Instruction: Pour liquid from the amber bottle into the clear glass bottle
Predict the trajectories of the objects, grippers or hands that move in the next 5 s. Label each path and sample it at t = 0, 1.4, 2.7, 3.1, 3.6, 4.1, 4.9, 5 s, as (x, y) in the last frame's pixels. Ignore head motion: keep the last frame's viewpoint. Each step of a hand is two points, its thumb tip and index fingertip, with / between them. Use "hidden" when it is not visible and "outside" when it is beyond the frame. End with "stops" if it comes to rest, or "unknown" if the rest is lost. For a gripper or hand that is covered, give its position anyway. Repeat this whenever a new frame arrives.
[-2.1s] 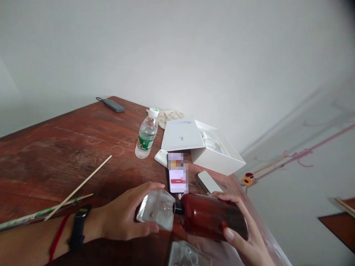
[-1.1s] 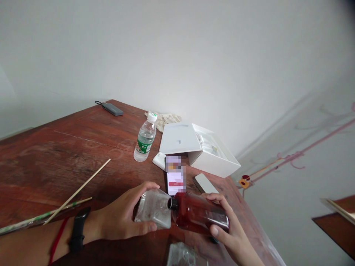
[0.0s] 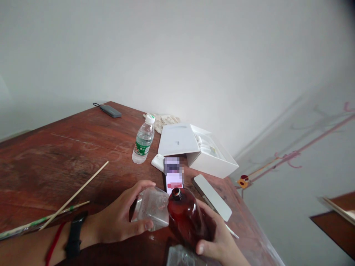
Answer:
amber bottle: (188, 217) (215, 194) (205, 181) (212, 189) (212, 192) (205, 198) stops
small square clear glass bottle: (152, 208) (151, 215) (157, 214) (155, 216) (154, 215) (154, 216) (152, 201) (152, 196)
left hand: (151, 224)/(153, 188) (144, 232)/(148, 193) (156, 233)/(160, 192) (150, 233)/(153, 192) (147, 231)/(155, 194) (147, 236)/(157, 196) (152, 215)/(152, 186) (152, 208)/(150, 181)
right hand: (203, 263)/(185, 201) (207, 204)/(210, 180) (196, 189)/(206, 172) (203, 198)/(211, 178) (204, 201)/(212, 182) (193, 216)/(206, 186) (193, 212)/(207, 186) (192, 211)/(206, 186)

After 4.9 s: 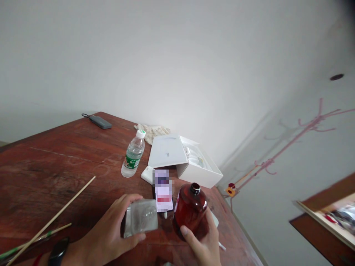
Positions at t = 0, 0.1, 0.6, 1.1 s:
small square clear glass bottle: (140, 217) (141, 212) (137, 201) (137, 199)
left hand: (140, 232)/(141, 201) (140, 225)/(139, 196) (137, 207)/(135, 186) (135, 203)/(132, 183)

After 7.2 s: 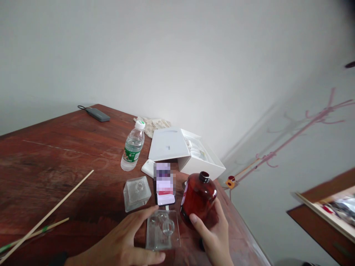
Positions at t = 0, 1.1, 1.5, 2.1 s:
larger square clear glass bottle: (163, 231) hidden hidden (158, 220)
right hand: (189, 211)/(201, 190) (186, 219)/(196, 192) (184, 217)/(193, 188) (190, 217)/(201, 187)

